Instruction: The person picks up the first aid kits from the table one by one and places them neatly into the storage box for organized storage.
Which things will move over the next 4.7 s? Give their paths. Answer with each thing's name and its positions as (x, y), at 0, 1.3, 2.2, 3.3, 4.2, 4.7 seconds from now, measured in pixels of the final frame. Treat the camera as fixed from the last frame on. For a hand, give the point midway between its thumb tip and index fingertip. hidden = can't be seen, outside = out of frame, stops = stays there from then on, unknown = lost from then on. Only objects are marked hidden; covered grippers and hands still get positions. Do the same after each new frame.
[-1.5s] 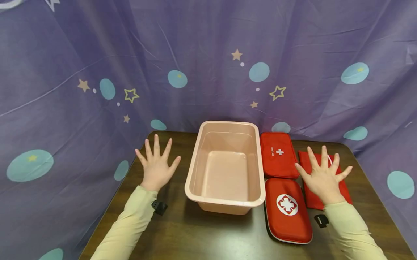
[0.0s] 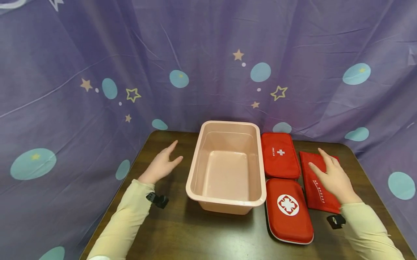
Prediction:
left hand: (175, 148) (191, 158) stops
right hand: (310, 155) (309, 177) (295, 187) (279, 193) stops

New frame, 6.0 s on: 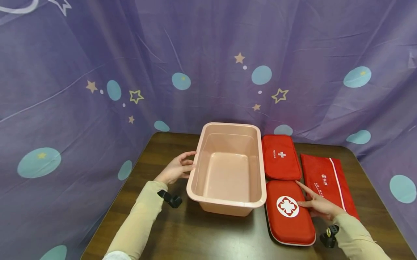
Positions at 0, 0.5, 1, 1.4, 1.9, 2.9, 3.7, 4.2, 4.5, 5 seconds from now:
red hard-shell first aid case with round white emblem: (290, 212) (289, 212) (292, 212) (292, 210) (293, 206) (295, 197) (295, 183) (301, 170) (303, 163) (290, 149)
right hand: (292, 192) (292, 192) (293, 191) (295, 189) (298, 187) (303, 179) (308, 167) (314, 155) (319, 148) (308, 134)

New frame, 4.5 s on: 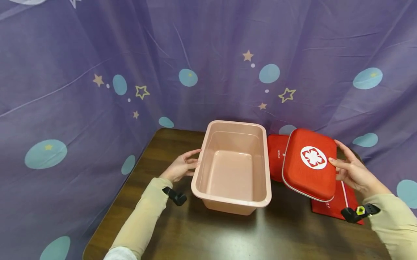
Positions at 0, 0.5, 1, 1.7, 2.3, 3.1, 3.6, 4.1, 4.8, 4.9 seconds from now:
red hard-shell first aid case with round white emblem: (310, 164) (298, 150) (271, 139) (250, 134) (235, 143) (229, 150) (224, 156) (222, 162) (222, 167) (222, 167)
right hand: (327, 149) (316, 135) (289, 125) (266, 121) (248, 129) (240, 136) (232, 141) (228, 147) (226, 151) (226, 151)

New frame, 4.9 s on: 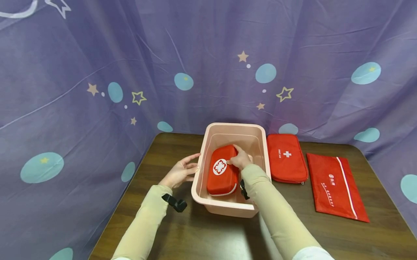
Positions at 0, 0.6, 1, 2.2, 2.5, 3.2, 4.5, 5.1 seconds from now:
right hand: (225, 153) (227, 156) (228, 158) (226, 153) (224, 153) (227, 144) (251, 151) (261, 153)

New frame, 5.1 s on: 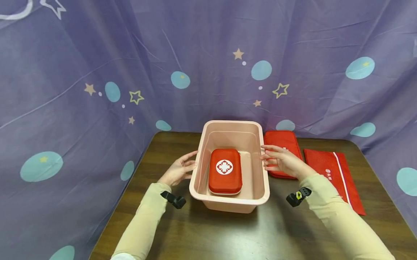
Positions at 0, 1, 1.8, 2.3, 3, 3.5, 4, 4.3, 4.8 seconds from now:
right hand: (257, 150) (277, 162) (300, 159) (303, 157) (294, 158) (288, 159) (284, 160) stops

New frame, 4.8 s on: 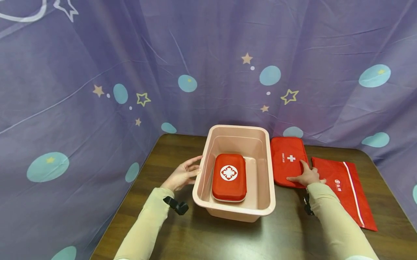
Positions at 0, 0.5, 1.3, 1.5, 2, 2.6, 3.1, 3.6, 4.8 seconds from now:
right hand: (290, 170) (289, 170) (289, 171) (288, 170) (298, 165) (303, 167) (302, 172) (301, 170) (305, 162)

